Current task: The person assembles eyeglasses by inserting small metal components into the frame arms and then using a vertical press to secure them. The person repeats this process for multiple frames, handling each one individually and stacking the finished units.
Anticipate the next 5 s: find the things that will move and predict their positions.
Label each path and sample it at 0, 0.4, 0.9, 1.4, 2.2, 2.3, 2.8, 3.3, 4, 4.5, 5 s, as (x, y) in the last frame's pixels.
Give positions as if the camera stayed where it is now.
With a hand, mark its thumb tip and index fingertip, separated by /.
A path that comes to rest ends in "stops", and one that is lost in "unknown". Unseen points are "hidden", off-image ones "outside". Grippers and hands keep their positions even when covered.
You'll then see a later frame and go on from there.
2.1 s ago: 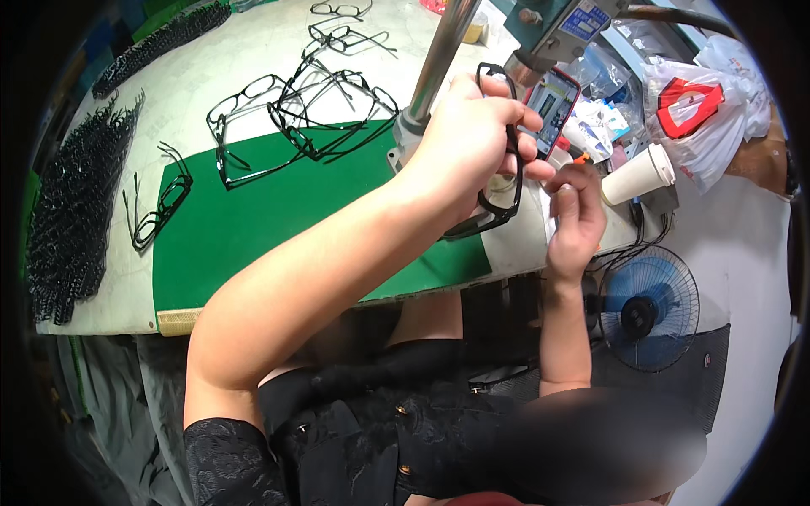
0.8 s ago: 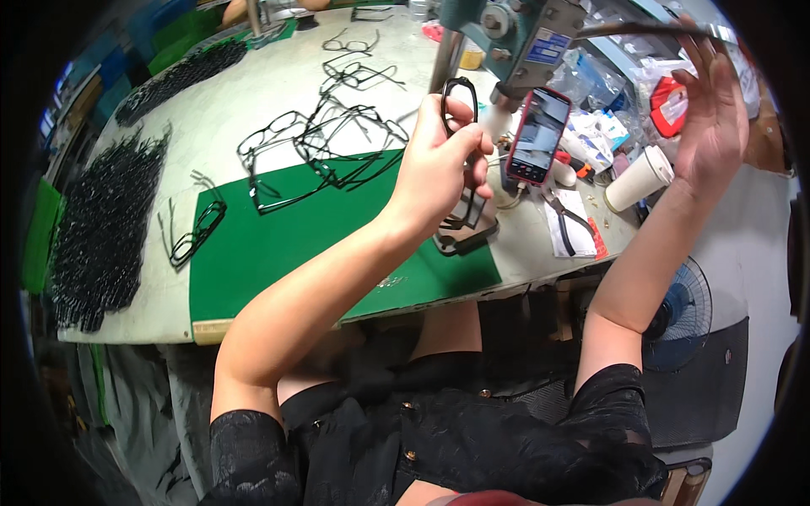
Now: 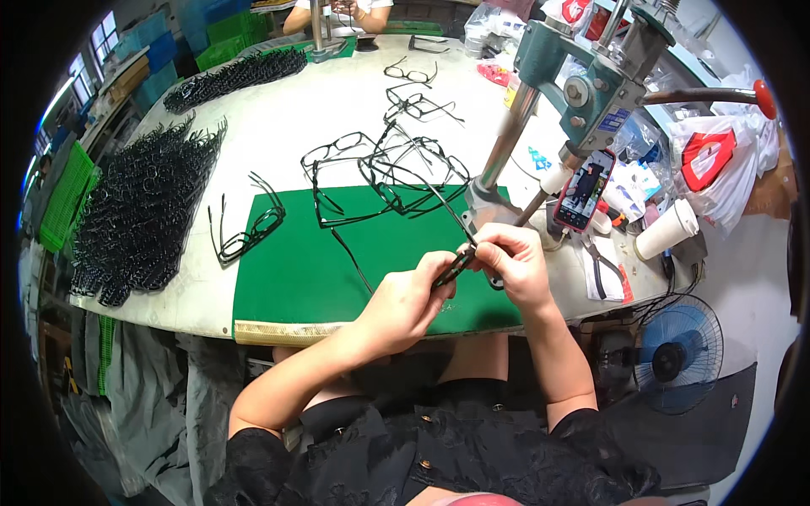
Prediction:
black eyeglass frame: (458, 263) (356, 260) (288, 247) (204, 273) (300, 304) (308, 305) (327, 300) (350, 301) (382, 302) stops
left hand: (447, 283)/(452, 260) (376, 282)/(373, 230) (266, 273)/(287, 234) (185, 248)/(187, 236) (280, 294)/(282, 291) (292, 304)/(296, 288) (342, 298)/(336, 246) (363, 302)/(363, 252) (403, 305)/(403, 255) stops
right hand: (472, 245)/(468, 250) (447, 312)/(438, 295) (450, 341)/(450, 306) (465, 304)/(462, 298) (462, 309)/(461, 305) (461, 310)/(460, 306) (457, 311)/(460, 306) (456, 311)/(464, 310) (469, 305)/(468, 303) (467, 310)/(471, 306) (473, 307)/(475, 304)

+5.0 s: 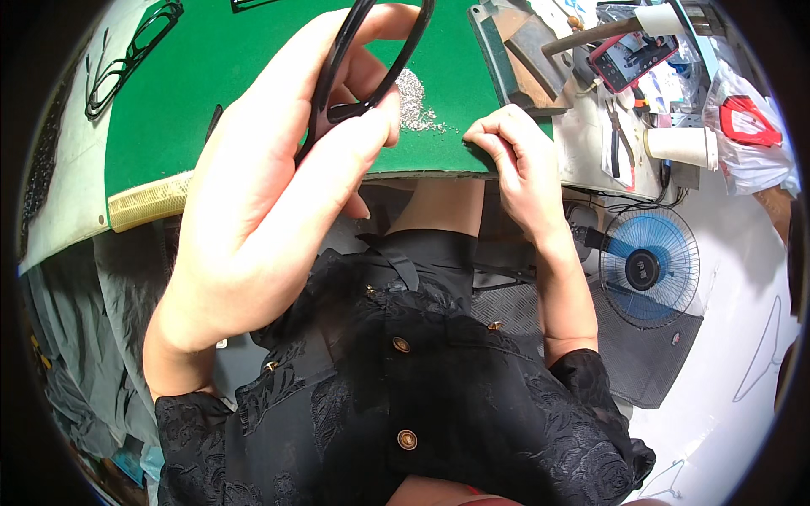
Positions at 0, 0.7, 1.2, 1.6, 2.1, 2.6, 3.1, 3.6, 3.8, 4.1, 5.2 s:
black eyeglass frame: (335, 108) (371, 100) (583, 193) (581, 189) (586, 189) (586, 184) (586, 180) (580, 179) (578, 176) (580, 176) (583, 182)
left hand: (388, 107)/(386, 10) (424, 115)/(429, 22) (583, 254)/(592, 167) (575, 252)/(580, 171) (595, 255)/(593, 178) (598, 248)/(595, 174) (598, 239)/(598, 168) (576, 239)/(585, 169) (573, 232)/(583, 151) (564, 226)/(579, 143) (579, 240)/(587, 172)
right hand: (474, 140)/(478, 137) (469, 144)/(477, 139) (645, 128)/(621, 123) (630, 129)/(610, 125) (633, 129)/(613, 125) (646, 132)/(615, 123) (635, 136)/(615, 124) (602, 128)/(612, 122) stops

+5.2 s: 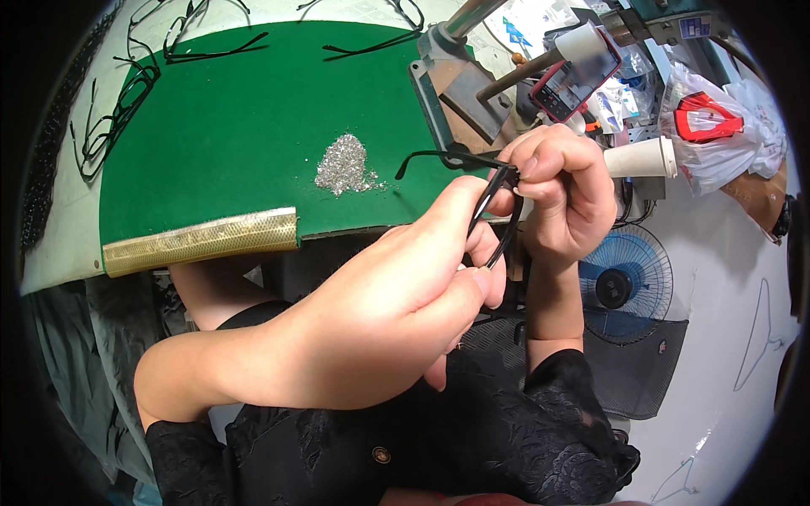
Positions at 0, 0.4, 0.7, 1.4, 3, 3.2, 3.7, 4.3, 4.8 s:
black eyeglass frame: (491, 225) (488, 226) (487, 225) (491, 217) (533, 79) (554, 86) (573, 96) (557, 99) (533, 74)
press lever with red knob: hidden hidden hidden hidden hidden hidden (740, 90) (729, 137) (748, 113)
left hand: (484, 278)/(500, 214) (480, 276)/(497, 213) (481, 280)/(499, 211) (483, 269)/(497, 212) (593, 44)/(577, 38) (598, 51)/(591, 50) (613, 72)/(606, 73) (603, 79)/(591, 72) (564, 93)/(563, 75)
right hand: (513, 170)/(521, 163) (508, 174)/(518, 169) (511, 173)/(518, 167) (515, 166)/(519, 160) (533, 134)/(531, 133) (545, 147)/(543, 145) (717, 124)/(710, 112) (774, 230)/(734, 206) (629, 70)/(630, 40)

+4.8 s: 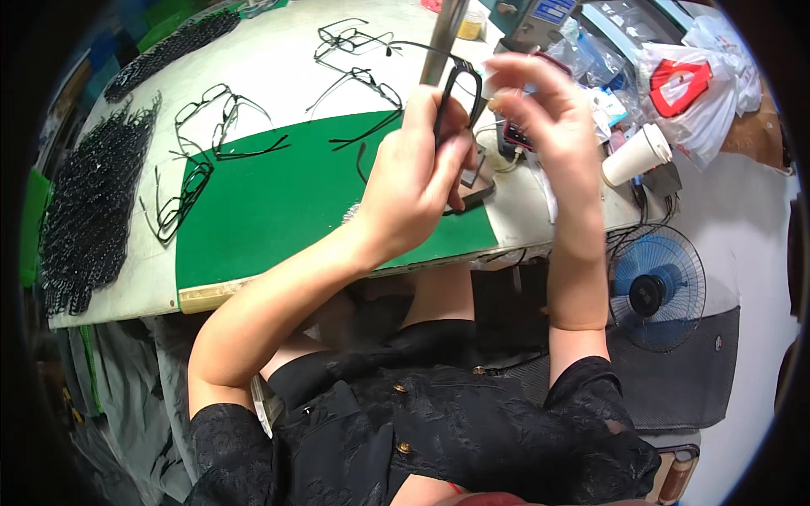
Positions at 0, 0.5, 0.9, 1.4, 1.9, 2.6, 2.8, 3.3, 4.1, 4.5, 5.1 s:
black eyeglass frame: (453, 126) (300, 215) (176, 220) stops
black eyeglass frame: (224, 124) (224, 124) (224, 124) (225, 116) (251, 150) (273, 251) (281, 248) (289, 252) (346, 245) (428, 267) (422, 268)
press lever with red knob: (643, 43) outside stops
left hand: (460, 135)/(457, 122) (291, 229)/(283, 210) (167, 235)/(131, 238) (218, 115)/(231, 108) (232, 109)/(270, 116) (286, 251)/(275, 197) (294, 254)/(284, 201) (303, 255)/(296, 206) (352, 265)/(352, 204) (417, 292)/(428, 241) (413, 285)/(437, 245)
right hand: (502, 90)/(500, 62) (359, 191)/(339, 171) (396, 213)/(391, 207) (431, 214)/(428, 211) (330, 226)/(316, 156) (411, 239)/(412, 232) (409, 239)/(411, 233) (406, 242)/(409, 236) (422, 223)/(427, 222) (433, 214)/(443, 209) (446, 213)/(452, 212)

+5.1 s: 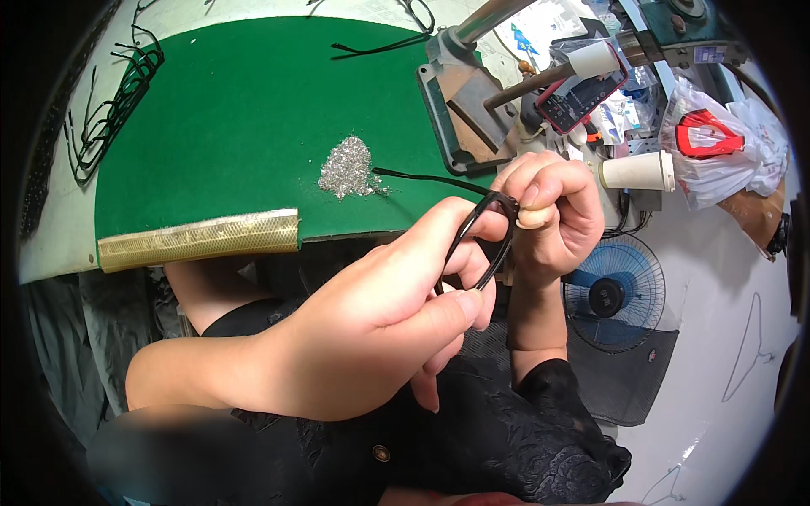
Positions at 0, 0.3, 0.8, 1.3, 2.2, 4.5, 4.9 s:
black eyeglass frame: (468, 259) (471, 256) (468, 258) (465, 258) (454, 253) (583, 105) (565, 103)
left hand: (486, 300)/(496, 234) (480, 298)/(492, 234) (471, 306)/(488, 240) (471, 304)/(485, 233) (468, 294)/(482, 231) (616, 96)/(599, 79) (603, 81)/(587, 65)
right hand: (532, 202)/(524, 197) (522, 201)/(520, 196) (518, 202)/(517, 196) (522, 200)/(514, 186) (484, 199)/(507, 188) (766, 224)/(734, 217) unknown

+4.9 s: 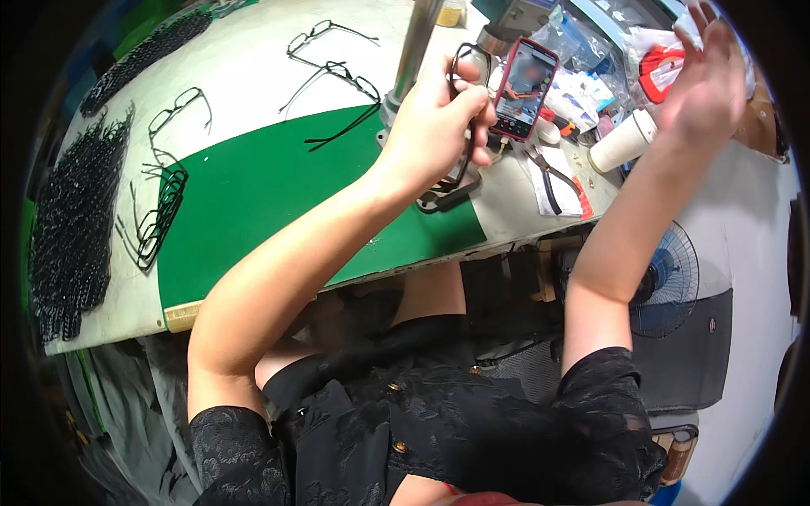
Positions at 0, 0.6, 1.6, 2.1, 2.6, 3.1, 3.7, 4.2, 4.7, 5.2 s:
black eyeglass frame: (466, 124) (302, 191) (284, 191) (281, 192) (320, 192) (364, 184) (369, 180) (368, 173) (355, 146) (378, 177)
left hand: (484, 88)/(475, 81) (292, 143)/(299, 98) (295, 202)/(288, 158) (293, 205)/(291, 159) (275, 147)/(304, 136) (317, 146)/(346, 166) (325, 142)/(351, 161) (322, 140)/(349, 157) (331, 113)/(341, 116) (364, 202)/(367, 177)

